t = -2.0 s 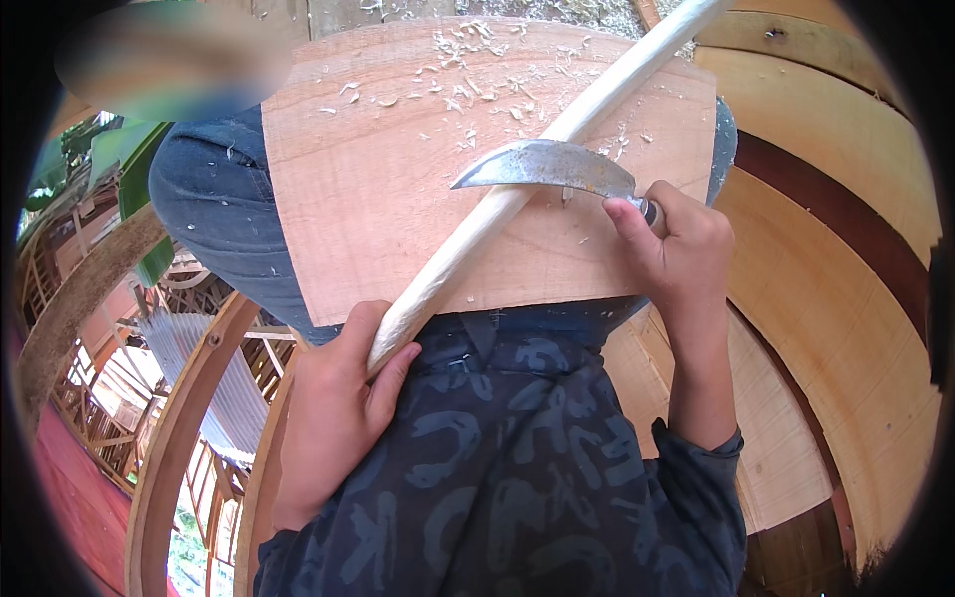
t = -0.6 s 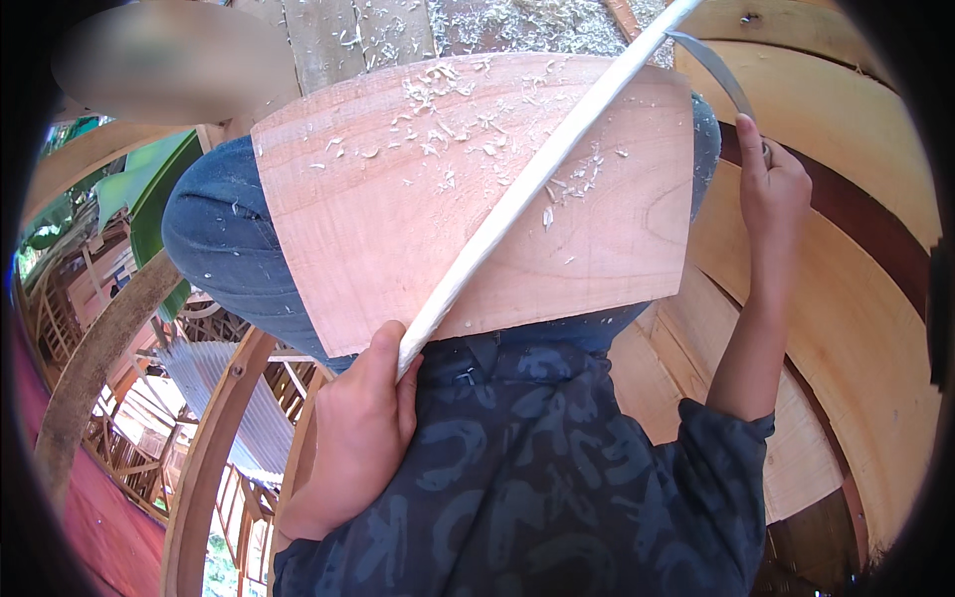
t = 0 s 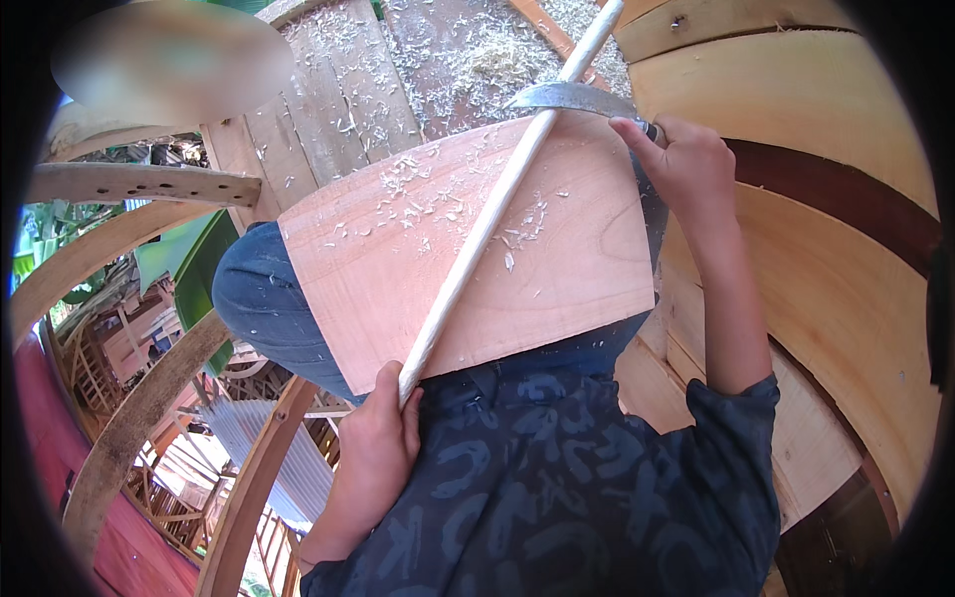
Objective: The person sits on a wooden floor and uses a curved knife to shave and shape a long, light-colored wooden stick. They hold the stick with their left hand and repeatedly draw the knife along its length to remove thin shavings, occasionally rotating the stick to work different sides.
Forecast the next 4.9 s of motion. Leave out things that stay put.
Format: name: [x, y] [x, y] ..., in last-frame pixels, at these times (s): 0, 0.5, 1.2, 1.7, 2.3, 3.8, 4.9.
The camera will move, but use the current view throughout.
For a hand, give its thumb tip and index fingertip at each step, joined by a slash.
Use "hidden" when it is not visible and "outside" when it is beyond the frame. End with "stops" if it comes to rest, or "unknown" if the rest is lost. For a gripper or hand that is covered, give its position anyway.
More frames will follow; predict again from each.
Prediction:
curved metal knife: [594, 101] [544, 154] [586, 67] [546, 125] [526, 145] [602, 128] [563, 195]
long pale wooden stick: [501, 197] [497, 195] [485, 188] [486, 187] [485, 191] [476, 210] [498, 243]
left hand: [415, 395]/[400, 371] [409, 402]/[391, 376] [411, 400]/[392, 370] [411, 399]/[392, 372] [413, 395]/[394, 366] [401, 417]/[375, 395] [404, 441]/[380, 414]
right hand: [610, 127]/[664, 159] [583, 154]/[639, 180] [599, 100]/[643, 135] [582, 131]/[632, 144] [563, 146]/[618, 159] [612, 153]/[650, 188] [585, 211]/[639, 235]

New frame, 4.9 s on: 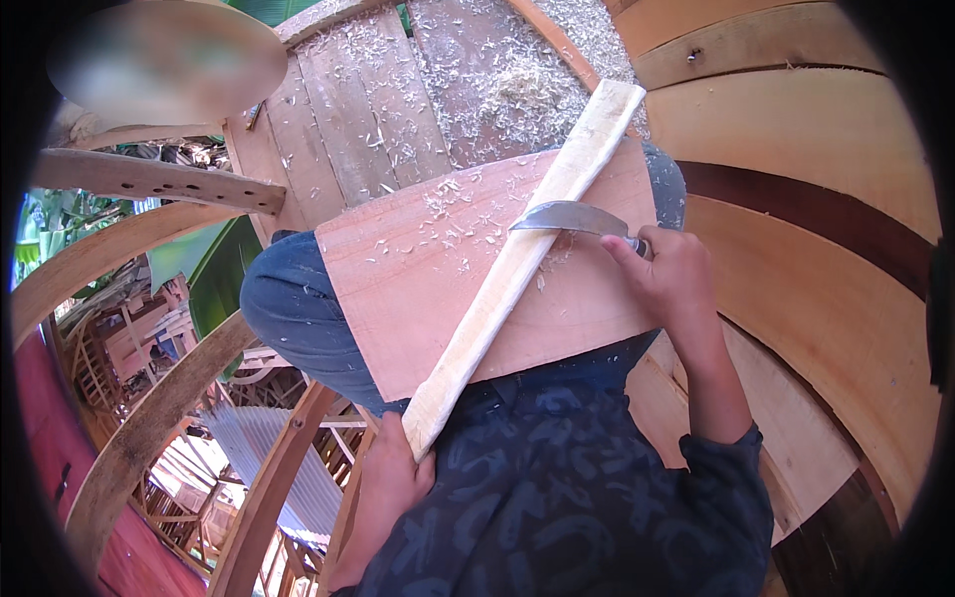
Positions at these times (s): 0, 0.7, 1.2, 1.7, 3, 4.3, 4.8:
curved metal knife: [585, 219] [576, 237] [648, 149] [573, 233] [590, 204] [593, 210] [599, 202]
left hand: [424, 450]/[401, 423] [431, 451]/[407, 432] [433, 453]/[411, 432] [437, 455]/[415, 433] [454, 453]/[410, 433] [463, 442]/[419, 431] [453, 442]/[406, 434]
right hand: [607, 235]/[653, 257] [600, 245]/[650, 261] [648, 181]/[686, 224] [588, 246]/[647, 255] [613, 219]/[668, 243] [603, 235]/[659, 247] [612, 230]/[658, 255]

